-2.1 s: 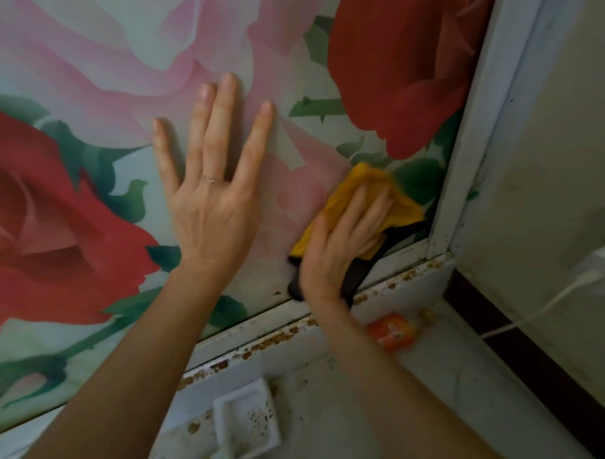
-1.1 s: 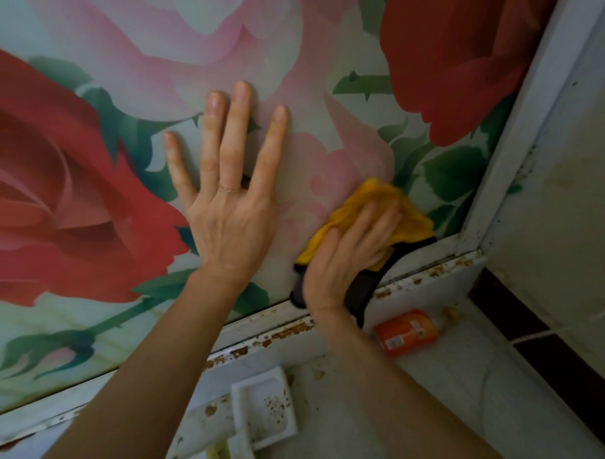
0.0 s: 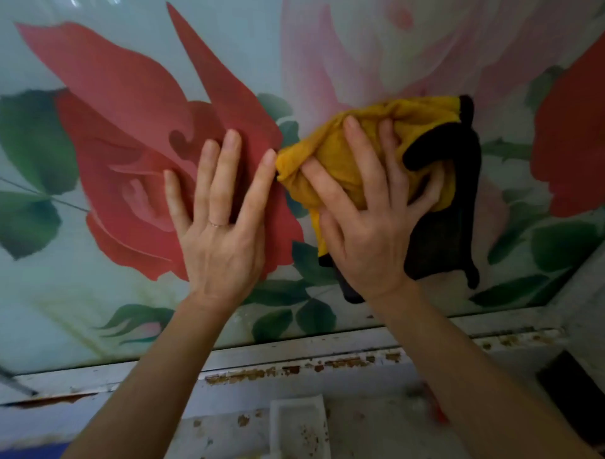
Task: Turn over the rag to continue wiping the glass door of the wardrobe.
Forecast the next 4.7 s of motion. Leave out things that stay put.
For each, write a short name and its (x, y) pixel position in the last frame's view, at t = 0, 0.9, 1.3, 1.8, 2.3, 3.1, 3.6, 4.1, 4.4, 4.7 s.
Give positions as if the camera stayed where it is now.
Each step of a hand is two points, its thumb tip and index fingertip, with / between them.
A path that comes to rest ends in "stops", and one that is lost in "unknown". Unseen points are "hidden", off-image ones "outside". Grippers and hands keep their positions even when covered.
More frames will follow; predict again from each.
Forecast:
yellow and black rag: (388, 185) (308, 270) (272, 238) (262, 267) (252, 293) (185, 275) (195, 317) (198, 330) (113, 299) (141, 323)
left hand: (243, 192)/(251, 147) (188, 193)/(183, 147) (171, 201)/(151, 157) (147, 211)/(133, 172) (96, 228)/(82, 189) outside outside outside outside outside
right hand: (318, 177)/(310, 145) (262, 279)/(234, 263) (206, 241)/(189, 217) (215, 272)/(188, 264) (218, 303)/(185, 301) (140, 285)/(115, 280) (158, 325)/(147, 325) (167, 339)/(145, 339) (62, 304)/(43, 295) (111, 329)/(88, 326)

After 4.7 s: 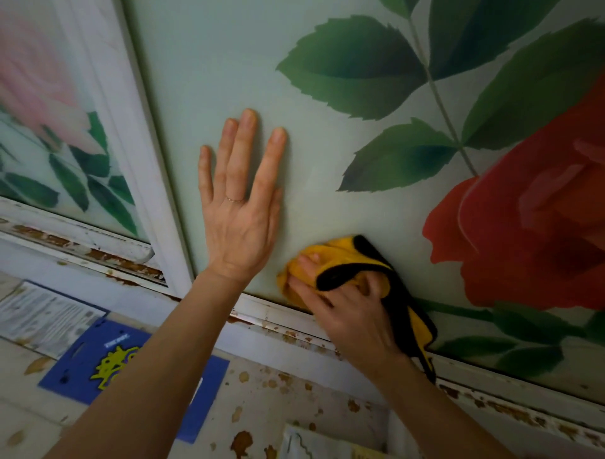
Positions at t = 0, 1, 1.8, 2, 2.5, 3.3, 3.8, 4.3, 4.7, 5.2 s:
yellow and black rag: (354, 289) (421, 325) (515, 342) (561, 359) outside outside outside outside outside outside
left hand: (266, 177)/(264, 131) (320, 218)/(313, 172) (461, 282)/(491, 255) (457, 281)/(500, 254) (520, 287)/(590, 267) outside outside outside outside outside
right hand: (321, 281)/(298, 268) (383, 323)/(351, 308) (451, 335)/(434, 324) (517, 349)/(492, 334) (531, 351)/(547, 331) outside unknown

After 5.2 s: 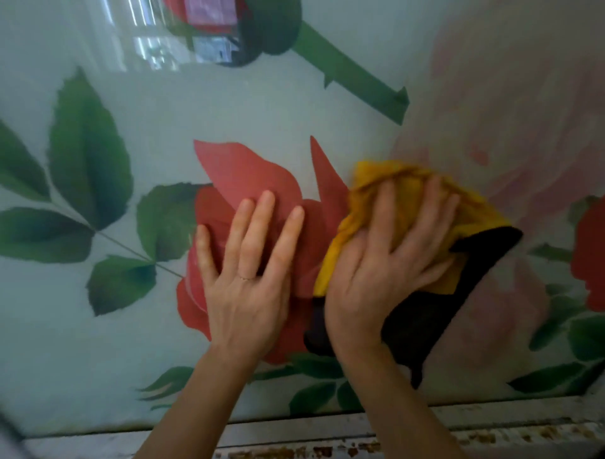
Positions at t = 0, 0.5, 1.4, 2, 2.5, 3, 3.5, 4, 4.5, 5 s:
yellow and black rag: (411, 256) (327, 194) (103, 169) (8, 194) outside outside outside outside outside outside
left hand: (274, 246)/(283, 205) (164, 205)/(140, 147) (29, 223)/outside outside outside outside outside outside outside outside
right hand: (372, 212)/(381, 173) (251, 149)/(245, 107) (8, 147)/outside outside outside outside outside outside outside unknown

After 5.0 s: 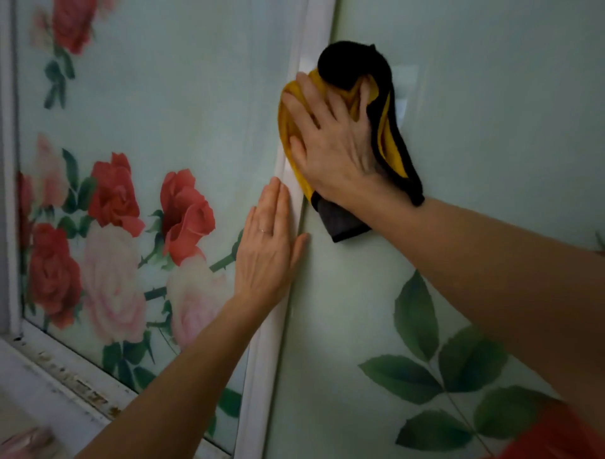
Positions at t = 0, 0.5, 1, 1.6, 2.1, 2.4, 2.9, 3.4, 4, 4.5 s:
yellow and black rag: (345, 140) (364, 136) (416, 173) (462, 177) (490, 139) (431, 86) (374, 27) (400, 39) (501, 39) outside
left hand: (301, 229)/(276, 188) (309, 174)/(285, 136) (307, 163)/(290, 123) (303, 163)/(292, 120) (305, 162)/(292, 116) (310, 133)/(298, 87) (317, 110)/(302, 62) (318, 13)/outside (322, 3)/outside outside
right hand: (303, 134)/(302, 97) (316, 117)/(317, 70) (355, 154)/(356, 107) (387, 167)/(371, 131) (422, 111)/(421, 65) (381, 52)/(378, 32) outside outside (448, 5)/outside outside

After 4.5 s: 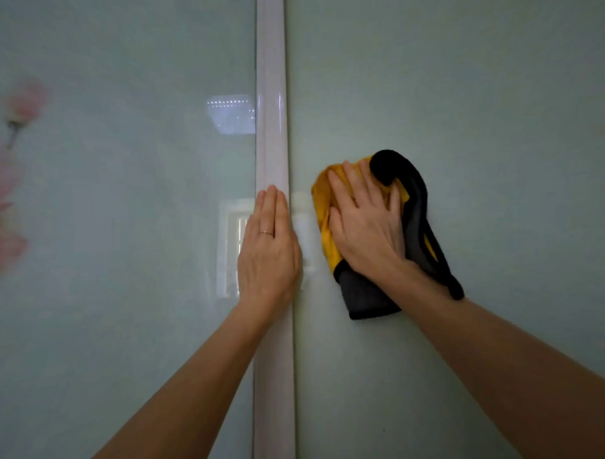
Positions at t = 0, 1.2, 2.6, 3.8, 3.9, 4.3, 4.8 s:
yellow and black rag: (378, 235) (324, 158) (359, 56) (350, 74) (345, 85) (374, 108) (398, 67)
left hand: (276, 231)/(272, 194) (283, 196)/(273, 155) (272, 82)/(271, 49) (283, 90)/(272, 52) (284, 87)/(273, 53) (288, 86)/(275, 53) (290, 89)/(275, 56)
right hand: (335, 206)/(337, 174) (277, 133)/(270, 114) (315, 51)/(319, 29) (319, 62)/(333, 48) (310, 76)/(319, 62) (343, 111)/(345, 86) (364, 64)/(370, 41)

